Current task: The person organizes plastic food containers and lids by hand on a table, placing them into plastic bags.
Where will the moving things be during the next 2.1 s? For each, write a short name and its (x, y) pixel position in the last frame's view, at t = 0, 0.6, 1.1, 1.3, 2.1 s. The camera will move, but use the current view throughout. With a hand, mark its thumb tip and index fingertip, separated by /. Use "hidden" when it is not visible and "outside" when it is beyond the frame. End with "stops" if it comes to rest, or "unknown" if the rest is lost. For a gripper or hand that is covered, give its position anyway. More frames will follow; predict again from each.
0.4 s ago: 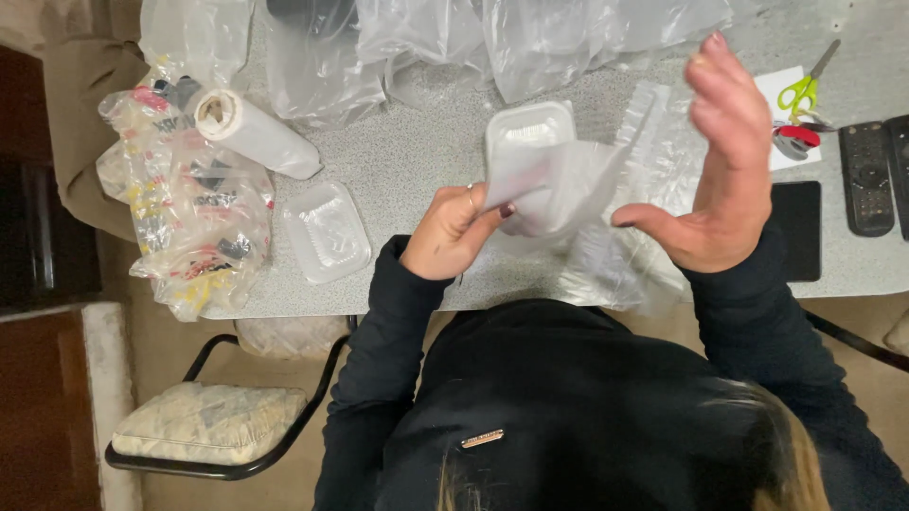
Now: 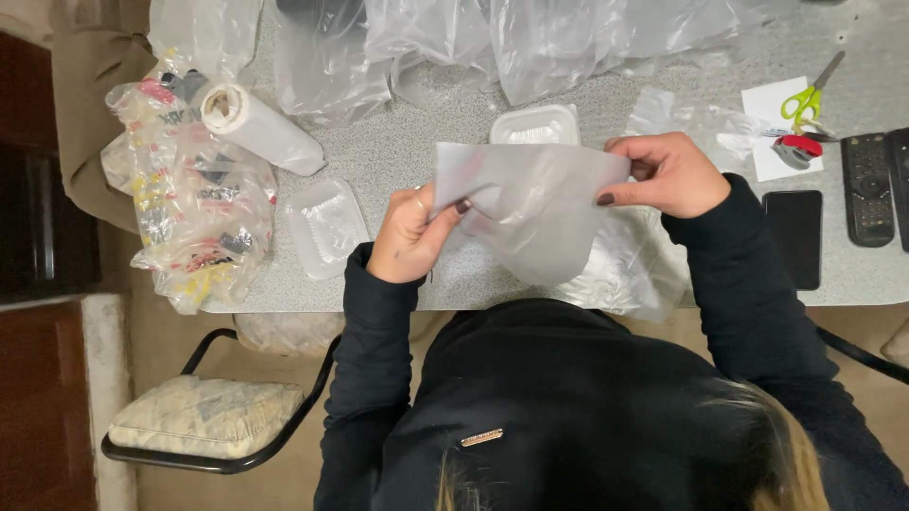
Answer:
translucent plastic bag: (528, 206) (495, 175) (493, 180) (517, 175) (526, 212)
left hand: (460, 209)/(474, 187) (416, 178)/(399, 130) (474, 188)/(461, 147) (543, 214)/(526, 166) (474, 183)/(484, 178)
right hand: (605, 200)/(594, 163) (623, 176)/(604, 166) (572, 182)/(562, 180) (553, 191)/(542, 189) (567, 195)/(551, 185)

